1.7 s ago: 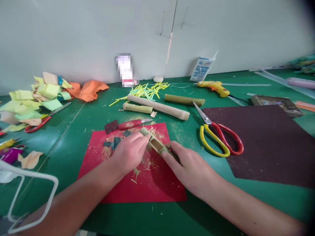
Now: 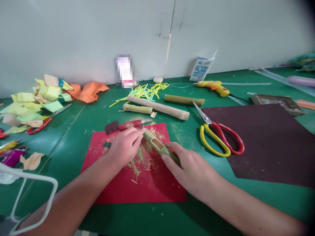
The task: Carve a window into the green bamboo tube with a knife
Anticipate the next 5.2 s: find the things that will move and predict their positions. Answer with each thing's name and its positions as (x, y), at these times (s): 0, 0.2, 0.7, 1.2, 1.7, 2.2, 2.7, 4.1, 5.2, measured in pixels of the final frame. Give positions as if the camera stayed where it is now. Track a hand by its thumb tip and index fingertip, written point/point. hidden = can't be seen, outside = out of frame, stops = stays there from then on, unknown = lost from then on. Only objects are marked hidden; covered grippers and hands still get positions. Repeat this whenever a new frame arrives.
small dark folded sandpaper piece: hidden hidden hidden (152, 140) (153, 143) (153, 141) (153, 140) (153, 142) (140, 129)
left hand: (142, 135)/(146, 130) (144, 138)/(150, 134) (145, 140)/(150, 137) (146, 140)/(150, 137) (147, 141)/(152, 136) (145, 139)/(150, 135) (146, 140)/(152, 134) (146, 143)/(152, 137) (144, 141)/(149, 136)
right hand: (165, 153)/(163, 151) (164, 152)/(164, 151) (164, 152)/(166, 154) (164, 151)/(166, 155) (164, 151)/(166, 155) (164, 152)/(165, 155) (166, 153)/(167, 153) (164, 154)/(166, 155) (164, 155)/(169, 156)

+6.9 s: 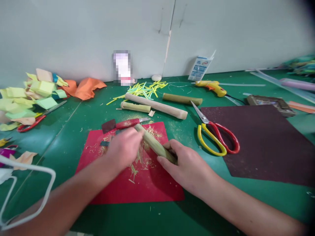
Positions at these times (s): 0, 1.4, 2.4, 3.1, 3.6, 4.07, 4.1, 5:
small dark folded sandpaper piece: hidden hidden (138, 129) (145, 137) (151, 143) (152, 145) (152, 145) (139, 145)
left hand: (143, 141)/(149, 135) (144, 142)/(150, 138) (141, 140)/(146, 134) (143, 142)/(148, 138) (141, 140)/(146, 135) (144, 142)/(149, 137) (144, 143)/(150, 138) (130, 128)/(131, 119)
right hand: (162, 158)/(166, 156) (162, 154)/(166, 156) (161, 151)/(166, 155) stops

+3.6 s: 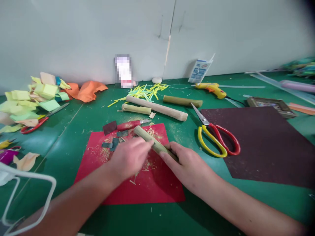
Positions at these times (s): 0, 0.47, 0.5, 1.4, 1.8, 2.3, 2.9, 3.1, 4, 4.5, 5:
red-handled carving knife: (130, 125) (130, 125) (130, 125) (130, 125) (129, 123) (124, 118) (104, 114) stops
small dark folded sandpaper piece: (153, 144) (154, 145) (154, 145) (141, 145) (141, 145) (141, 145) (141, 145) (141, 145) (142, 146) (132, 140) (130, 125)
left hand: (143, 140)/(148, 135) (146, 142)/(150, 138) (146, 143)/(151, 138) (132, 129)/(133, 120) (126, 127)/(126, 123) (123, 125)/(121, 120) (103, 119)/(100, 115) (102, 120)/(97, 116) (140, 147)/(145, 145) (139, 140)/(140, 142) (129, 125)/(130, 128)
right hand: (162, 150)/(167, 156) (162, 151)/(166, 156) (162, 151)/(166, 156) (162, 149)/(167, 155) (162, 149)/(167, 155) (162, 149)/(166, 154) (162, 149)/(166, 154) (162, 150)/(165, 154) (162, 147)/(166, 154) (162, 147)/(164, 153) (162, 149)/(163, 151)

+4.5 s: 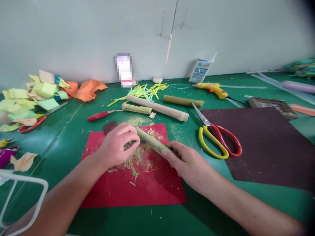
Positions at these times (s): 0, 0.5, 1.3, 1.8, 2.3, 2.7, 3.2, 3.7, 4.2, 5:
small dark folded sandpaper piece: (132, 142) (130, 127) (131, 132) (131, 132) (134, 133) (136, 132) (136, 133) (141, 134) (154, 144) (141, 136)
left hand: (139, 141)/(140, 144) (129, 126)/(130, 128) (131, 128)/(132, 123) (132, 131)/(133, 127) (133, 132)/(137, 128) (134, 133)/(137, 132) (134, 136)/(138, 130) (145, 144)/(147, 143) (148, 144)/(152, 143) (140, 138)/(145, 135)
right hand: (163, 149)/(164, 155) (163, 151)/(163, 153) (162, 152)/(163, 154) (162, 152)/(163, 152) (162, 152)/(163, 153) (162, 153)/(162, 152) (162, 153)/(162, 152) (162, 154)/(164, 155) (162, 150)/(168, 158) (161, 160)/(164, 154)

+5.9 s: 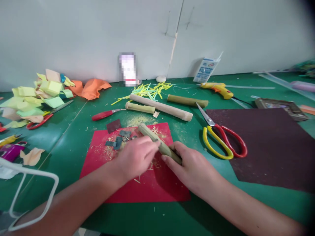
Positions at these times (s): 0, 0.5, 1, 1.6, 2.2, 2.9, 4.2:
small dark folded sandpaper piece: (159, 144) (145, 128) (160, 145) (152, 137) (159, 144) (153, 137) (161, 147)
left hand: (153, 142)/(156, 142) (150, 138)/(152, 140) (150, 140)/(154, 138) (146, 134)/(147, 135) (150, 139)/(154, 138) (151, 139)/(155, 137) (150, 142)/(155, 137)

